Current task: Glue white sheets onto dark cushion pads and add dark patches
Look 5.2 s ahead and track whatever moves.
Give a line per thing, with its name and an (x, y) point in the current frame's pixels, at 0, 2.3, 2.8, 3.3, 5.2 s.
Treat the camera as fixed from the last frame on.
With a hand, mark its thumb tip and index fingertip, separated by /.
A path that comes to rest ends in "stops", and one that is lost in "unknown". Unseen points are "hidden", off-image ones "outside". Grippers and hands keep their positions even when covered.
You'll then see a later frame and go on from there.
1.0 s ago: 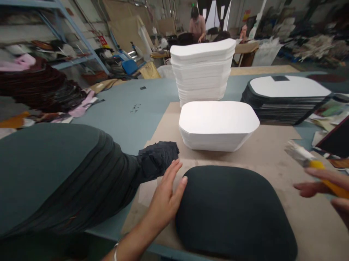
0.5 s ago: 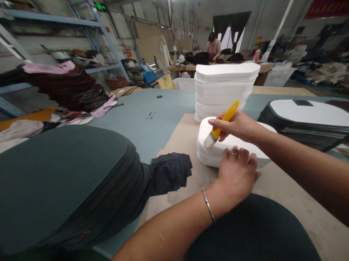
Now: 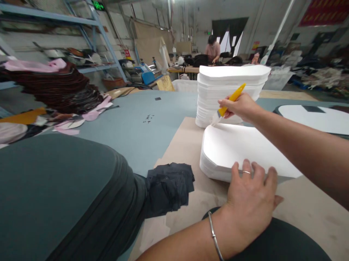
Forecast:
yellow-handled glue brush: (228, 104) outside outside (317, 149) outside
white oval sheet: (248, 149) (245, 146) (249, 147) (255, 149) outside
left hand: (281, 195)/(272, 169) (292, 144)/(277, 139) unknown
right hand: (218, 104)/(220, 108) outside outside (296, 154)/(297, 153) outside

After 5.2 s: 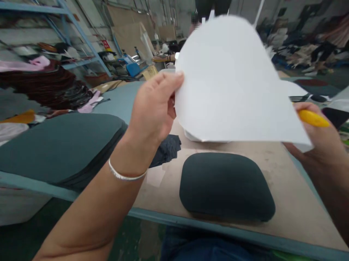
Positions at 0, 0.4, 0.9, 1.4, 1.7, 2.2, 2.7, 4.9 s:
yellow-handled glue brush: (312, 118) (296, 177) (287, 186) (286, 185) (281, 182) (278, 180) (271, 178) hidden
white oval sheet: (234, 87) (229, 176) (227, 183) (227, 182) (222, 179) (221, 181) (224, 180) (216, 182)
small beige square patch: (156, 176) (156, 176) (156, 176) (156, 176) (156, 176) (156, 176) (156, 176) (185, 174)
left hand: (181, 74)/(181, 82) (187, 168)/(181, 175) (187, 173)/(184, 181) (187, 173)/(184, 181) (188, 171)/(183, 180) (187, 173)/(181, 181) (192, 186)/(192, 166) (177, 181)/(178, 182)
right hand: (279, 114)/(283, 110) (274, 179)/(282, 176) (267, 190)/(274, 187) (265, 190)/(272, 187) (264, 185)/(267, 185) (262, 183)/(265, 183) (259, 197)/(259, 181) unknown

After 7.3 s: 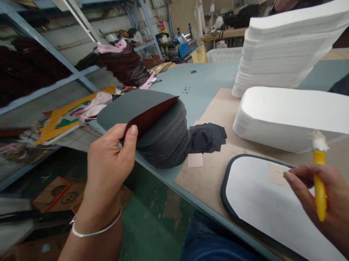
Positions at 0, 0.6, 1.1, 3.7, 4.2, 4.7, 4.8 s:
yellow-handled glue brush: (320, 176) (235, 122) (346, 225) hidden hidden hidden (338, 77)
dark oval pad: (136, 110) (168, 135) (235, 193) (288, 198) stops
left hand: (135, 128)/(141, 131) (219, 203)/(231, 195) unknown
right hand: (280, 176)/(289, 173) (208, 125)/(220, 123) (312, 216)/(323, 225) unknown

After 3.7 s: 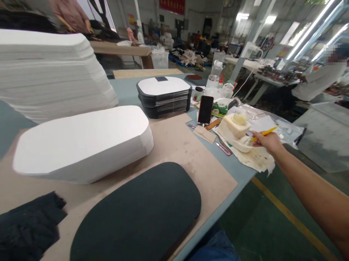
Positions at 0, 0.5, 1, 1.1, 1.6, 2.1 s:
yellow-handled glue brush: hidden hidden hidden (58, 118) (13, 113) (68, 93)

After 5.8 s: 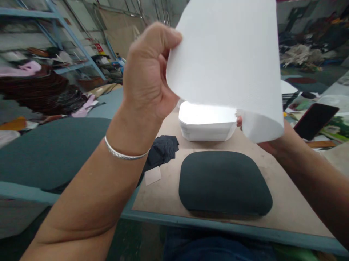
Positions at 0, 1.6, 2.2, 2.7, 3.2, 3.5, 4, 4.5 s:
yellow-handled glue brush: hidden hidden (278, 182) (274, 179) (253, 149) (229, 149) (231, 156) (234, 163)
white oval sheet: (229, 62) (224, 181) (219, 184) (218, 183) (226, 183) stops
small beige square patch: (153, 175) (153, 175) (153, 175) (153, 175) (153, 175) (153, 175) (153, 175) (163, 178)
left hand: (174, 43)/(178, 51) (184, 175)/(182, 185) (185, 176)/(181, 185) (183, 177)/(177, 175) (222, 184)/(221, 168) (222, 186)/(216, 169) (175, 178)/(177, 174) (162, 177)/(164, 180)

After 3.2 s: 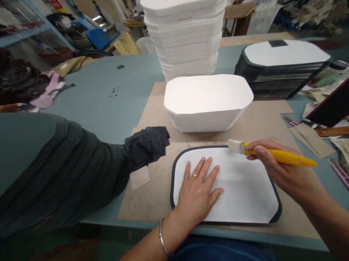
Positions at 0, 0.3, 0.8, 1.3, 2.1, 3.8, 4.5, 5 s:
yellow-handled glue brush: (270, 154) (233, 149) (236, 159) (240, 169) (245, 184) (258, 155) (43, 196) (269, 210)
dark oval pad: (22, 145) (22, 145) (22, 145) (22, 145) (22, 145) outside (47, 171) (189, 210)
small beige square patch: (140, 177) (140, 177) (140, 177) (148, 185) (214, 189) (211, 171) (211, 171) hidden
left hand: (222, 188)/(221, 169) (221, 190)/(215, 169) (165, 185)/(167, 178) (148, 185)/(151, 187) (208, 180)/(205, 187) outside (112, 257)/(121, 239) (92, 226)/(131, 197)
right hand: (250, 151)/(245, 152) (220, 145)/(224, 154) unknown

